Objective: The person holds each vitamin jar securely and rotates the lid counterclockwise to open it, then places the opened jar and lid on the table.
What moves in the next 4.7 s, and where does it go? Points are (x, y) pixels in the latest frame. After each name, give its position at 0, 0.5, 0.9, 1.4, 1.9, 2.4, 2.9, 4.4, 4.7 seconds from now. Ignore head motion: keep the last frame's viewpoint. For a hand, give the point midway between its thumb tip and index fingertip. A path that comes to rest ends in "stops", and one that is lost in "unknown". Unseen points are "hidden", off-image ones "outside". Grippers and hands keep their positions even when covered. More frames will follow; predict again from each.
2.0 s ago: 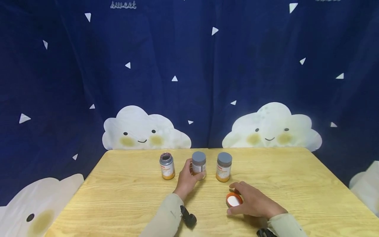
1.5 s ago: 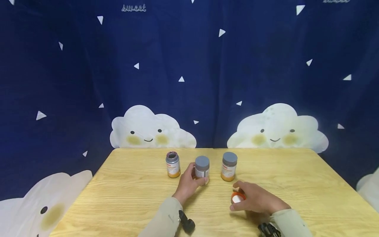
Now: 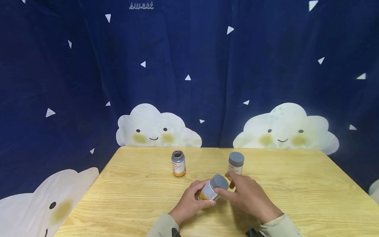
gray jar lid with orange inside: (219, 183) (221, 186) (221, 187) stops
left hand: (215, 189) (216, 193) (217, 196) stops
right hand: (221, 184) (220, 187) (220, 188) (214, 189) (216, 187) (219, 184) (222, 185) (218, 185) (221, 182)

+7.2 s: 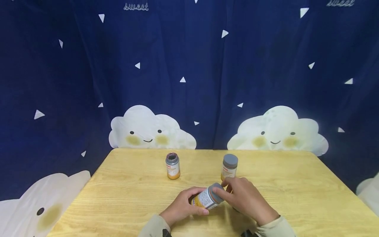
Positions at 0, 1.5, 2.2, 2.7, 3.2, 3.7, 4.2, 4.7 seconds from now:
right hand: (217, 188) (212, 188) (215, 179) (213, 188) (212, 189) (213, 189) (212, 187) (211, 184)

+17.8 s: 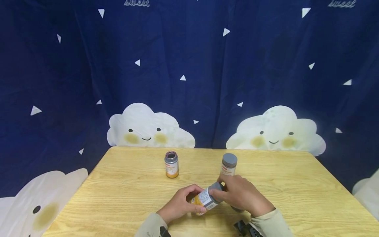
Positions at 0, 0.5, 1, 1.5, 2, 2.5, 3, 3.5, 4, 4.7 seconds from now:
vitamin jar with white and orange label: (205, 199) (205, 199) (205, 198) (202, 186) (202, 174) (201, 167) stops
gray jar lid with orange inside: (216, 191) (220, 190) (222, 189) (223, 188) (216, 193) (207, 197) (203, 198) stops
left hand: (207, 200) (207, 199) (207, 199) (203, 188) (204, 176) (203, 169) stops
right hand: (215, 190) (217, 190) (221, 189) (222, 189) (217, 194) (207, 198) (204, 199) stops

